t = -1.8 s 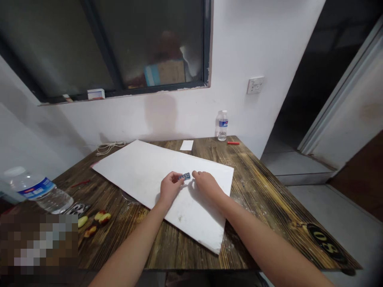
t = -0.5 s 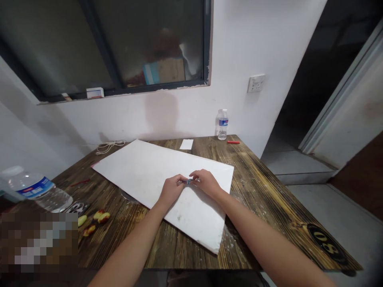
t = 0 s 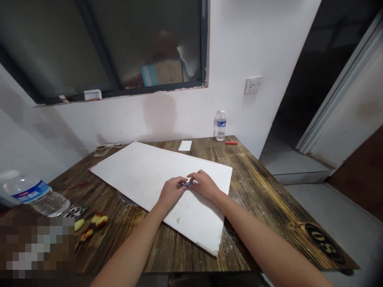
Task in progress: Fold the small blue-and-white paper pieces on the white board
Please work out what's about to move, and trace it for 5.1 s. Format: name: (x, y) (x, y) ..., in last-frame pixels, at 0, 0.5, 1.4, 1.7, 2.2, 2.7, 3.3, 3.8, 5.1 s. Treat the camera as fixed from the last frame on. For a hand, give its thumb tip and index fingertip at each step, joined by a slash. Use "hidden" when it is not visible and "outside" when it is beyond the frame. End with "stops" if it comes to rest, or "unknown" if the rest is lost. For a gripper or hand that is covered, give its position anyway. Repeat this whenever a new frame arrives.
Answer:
left hand: (186, 187)/(189, 182) (184, 185)/(187, 183) (182, 187)/(189, 185) (183, 186)/(188, 186) (184, 187)/(185, 187) (185, 188)/(186, 187) (189, 193)/(188, 191) (187, 186)/(187, 182) (187, 182)/(186, 185)
right hand: (190, 186)/(186, 178) (190, 184)/(188, 184) (190, 184)/(187, 183) (191, 184)/(188, 185) (192, 184)/(190, 183) (193, 182)/(189, 181) (190, 186)/(188, 183) (191, 180)/(191, 180) (189, 180)/(191, 185)

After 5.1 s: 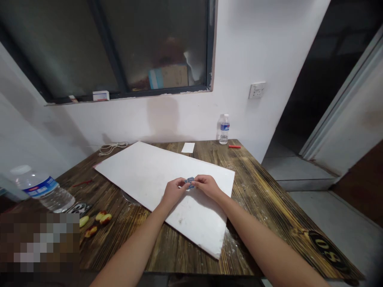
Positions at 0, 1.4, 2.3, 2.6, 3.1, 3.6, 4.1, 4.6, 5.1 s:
left hand: (190, 183)/(189, 186) (183, 178)/(182, 183) (188, 182)/(186, 187) (188, 182)/(186, 186) (183, 179)/(181, 185) stops
right hand: (192, 182)/(194, 186) (193, 183)/(196, 183) (192, 181)/(189, 177) (194, 178)/(194, 179) (196, 179)/(193, 176) (195, 178)/(191, 174) (192, 181)/(187, 176) (190, 183)/(191, 182) (196, 176)/(198, 178)

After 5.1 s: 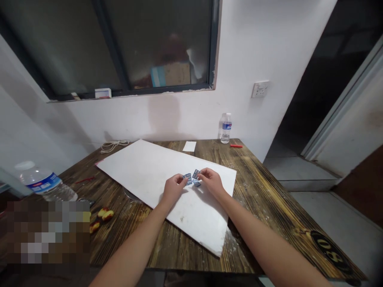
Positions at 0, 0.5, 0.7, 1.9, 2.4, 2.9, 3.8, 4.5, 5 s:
right hand: (198, 174)/(199, 176) (198, 179)/(198, 173) (198, 182)/(197, 176) (193, 180)/(189, 177) (197, 176)/(197, 178) (198, 177)/(200, 171) (192, 181)/(188, 179) (194, 179)/(195, 181) (198, 175)/(199, 179)

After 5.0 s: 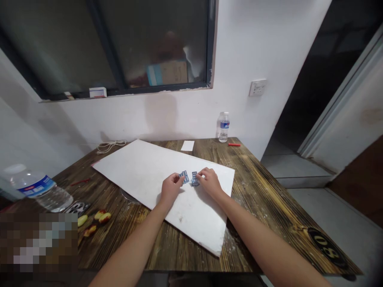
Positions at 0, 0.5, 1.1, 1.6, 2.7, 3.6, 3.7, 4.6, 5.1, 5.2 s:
pile of blue-and-white paper pieces: (195, 183) (194, 182) (191, 184) (186, 195) stops
right hand: (197, 175)/(197, 179) (195, 179)/(197, 180) (194, 178)/(194, 185) (187, 190)/(189, 197) (194, 177)/(196, 179) (189, 186)/(191, 181) (188, 187)/(191, 182) (196, 174)/(197, 178) (195, 180)/(198, 181) (193, 177)/(196, 180)

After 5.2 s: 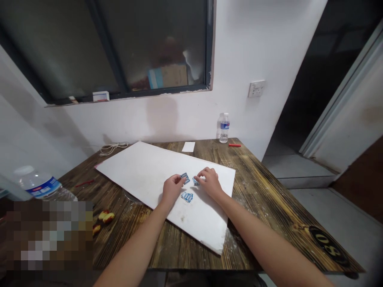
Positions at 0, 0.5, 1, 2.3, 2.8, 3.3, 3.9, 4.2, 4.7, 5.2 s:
right hand: (195, 178)/(197, 180) (192, 182)/(195, 182) (194, 179)/(195, 181) (195, 176)/(199, 175) (193, 178)/(194, 177) (198, 173)/(200, 172) (194, 175)/(196, 176) (193, 178)/(195, 181) (197, 179)/(201, 181) (190, 184)/(193, 180)

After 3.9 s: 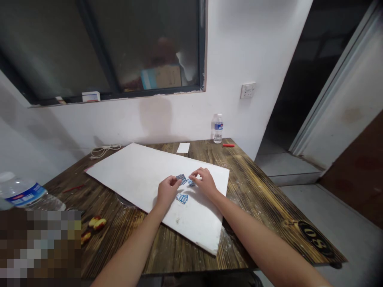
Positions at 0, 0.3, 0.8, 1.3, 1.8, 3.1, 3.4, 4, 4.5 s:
left hand: (181, 180)/(178, 185) (184, 182)/(181, 186) (181, 180)/(179, 184) (185, 183)/(184, 186) (184, 184)/(186, 186) (181, 180)/(181, 182) stops
right hand: (189, 176)/(191, 178) (188, 179)/(190, 182) (192, 181)/(196, 182) (185, 186)/(188, 182) (186, 185)/(191, 185) (192, 182)/(195, 181) (195, 174)/(197, 180) (195, 175)/(192, 178) (188, 180)/(187, 181)

